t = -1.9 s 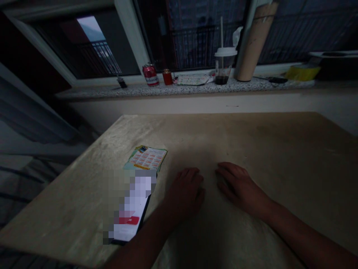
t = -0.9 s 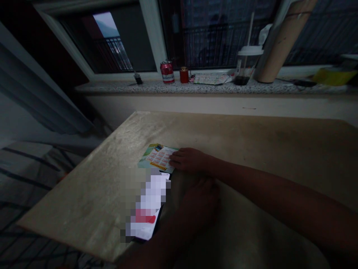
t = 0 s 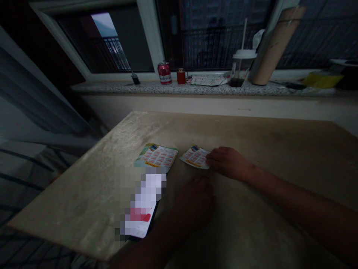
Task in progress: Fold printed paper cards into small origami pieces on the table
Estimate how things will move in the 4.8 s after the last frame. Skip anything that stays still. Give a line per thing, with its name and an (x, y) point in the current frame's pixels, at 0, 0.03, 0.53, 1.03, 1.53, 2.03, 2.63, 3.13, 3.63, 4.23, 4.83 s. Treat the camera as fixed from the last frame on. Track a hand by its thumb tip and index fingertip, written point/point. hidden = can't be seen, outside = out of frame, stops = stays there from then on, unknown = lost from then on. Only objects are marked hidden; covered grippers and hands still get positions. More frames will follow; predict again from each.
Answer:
printed paper calendar card: (196, 157) (200, 159) (230, 195) (235, 194) stops
left hand: (214, 197)/(212, 196) (214, 197)/(211, 197) (221, 211)/(226, 202) (224, 216)/(230, 195) (230, 227)/(242, 203) (227, 238)/(237, 199) (227, 208)/(236, 196) (220, 203)/(235, 195) stops
right hand: (210, 165)/(209, 166) (214, 166)/(213, 167) (244, 212)/(239, 217) (248, 209)/(242, 193) (241, 191)/(237, 183) (243, 193)/(239, 187) stops

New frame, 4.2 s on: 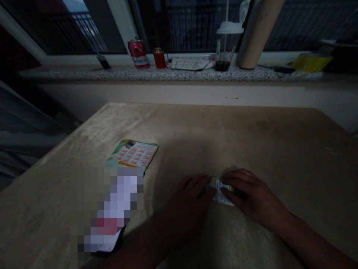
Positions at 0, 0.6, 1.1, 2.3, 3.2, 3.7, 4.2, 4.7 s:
left hand: (202, 203)/(217, 192) (204, 203)/(217, 192) (210, 219)/(218, 192) (211, 228)/(213, 189) (207, 207)/(212, 188) (208, 197)/(211, 194) (215, 200)/(214, 203) (211, 197)/(212, 201)
right hand: (225, 191)/(219, 185) (225, 190)/(220, 184) (223, 188)/(219, 186) (215, 195)/(216, 183) (234, 200)/(226, 180) (230, 200)/(220, 193) (225, 202)/(221, 200) (233, 192)/(231, 191)

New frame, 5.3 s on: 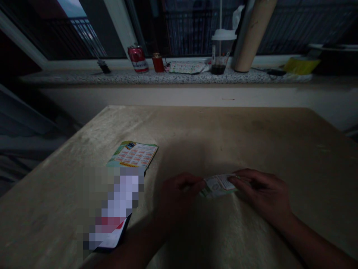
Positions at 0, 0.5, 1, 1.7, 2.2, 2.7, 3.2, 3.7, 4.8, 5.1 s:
printed paper calendar card: (218, 185) (212, 175) (221, 183) (222, 185) (223, 184) (221, 186) (220, 187) (219, 187) (221, 184) (225, 191)
left hand: (201, 183)/(202, 186) (201, 177)/(200, 183) (199, 183)/(200, 173) (211, 201)/(210, 194) (208, 189)/(209, 193) (206, 189)/(202, 187) (207, 188)/(207, 186) (206, 186)/(206, 187) (217, 183)/(214, 178) (215, 184)/(216, 178)
right hand: (231, 177)/(232, 178) (235, 180)/(229, 170) (234, 190)/(229, 184) (233, 209)/(230, 194) (230, 192)/(231, 195) (229, 192)/(234, 183) (228, 192)/(230, 183) (228, 191)/(229, 182) (230, 189)/(230, 185) (232, 185)/(232, 182)

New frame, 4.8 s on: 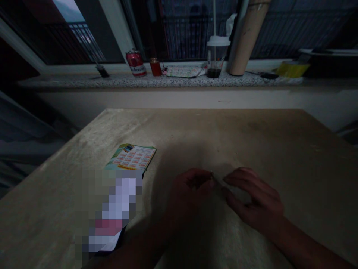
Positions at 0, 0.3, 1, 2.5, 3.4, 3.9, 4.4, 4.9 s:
printed paper calendar card: (218, 185) (223, 191) (217, 191) (218, 196) (219, 199) (217, 196) (215, 200) (219, 198)
left hand: (215, 184)/(212, 179) (213, 185)/(213, 179) (209, 183)/(209, 186) (215, 189)/(216, 190) (217, 192)/(219, 192) (216, 191)/(219, 191) (218, 191)/(221, 191) (220, 191)/(219, 191)
right hand: (227, 189)/(226, 186) (229, 185)/(228, 182) (225, 184)/(223, 185) (226, 189)/(223, 191) (225, 191)/(222, 189) (224, 193)/(220, 190) (225, 192)/(222, 190) (227, 194)/(223, 194)

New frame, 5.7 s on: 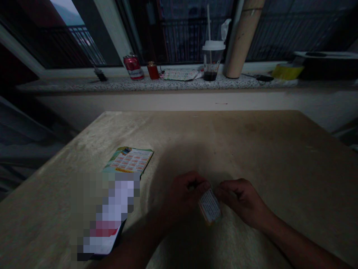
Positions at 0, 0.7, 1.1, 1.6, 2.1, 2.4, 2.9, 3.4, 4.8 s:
printed paper calendar card: (209, 205) (206, 197) (205, 196) (205, 195) (206, 195) (212, 184) (212, 186) (209, 189) (215, 185)
left hand: (209, 185)/(206, 193) (203, 188)/(206, 190) (201, 193)/(205, 193) (201, 197)/(205, 194) (207, 212)/(206, 195) (200, 186)/(206, 189) (206, 189)/(203, 191) (205, 184)/(200, 191) (209, 190)/(216, 191)
right hand: (214, 192)/(220, 208) (211, 194)/(208, 191) (211, 187)/(208, 186) (213, 197)/(209, 189) (220, 214)/(209, 185) (219, 184)/(216, 183) (222, 184)/(221, 184) (223, 192)/(218, 193) (218, 187)/(217, 190)

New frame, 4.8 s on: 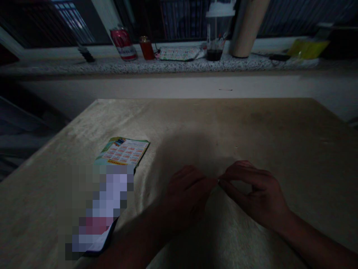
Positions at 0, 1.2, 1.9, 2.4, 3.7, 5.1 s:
printed paper calendar card: (218, 181) (215, 178) (218, 180) (220, 188) (220, 185) (214, 177)
left hand: (210, 187)/(218, 187) (207, 181)/(209, 175) (208, 179)/(212, 181) (212, 184)/(212, 185) (210, 196)/(210, 199) (208, 185)/(207, 186)
right hand: (221, 183)/(220, 186) (227, 179)/(224, 179) (222, 184)/(221, 174) (224, 185)/(220, 186) (229, 175)/(229, 177) (225, 185)/(219, 183)

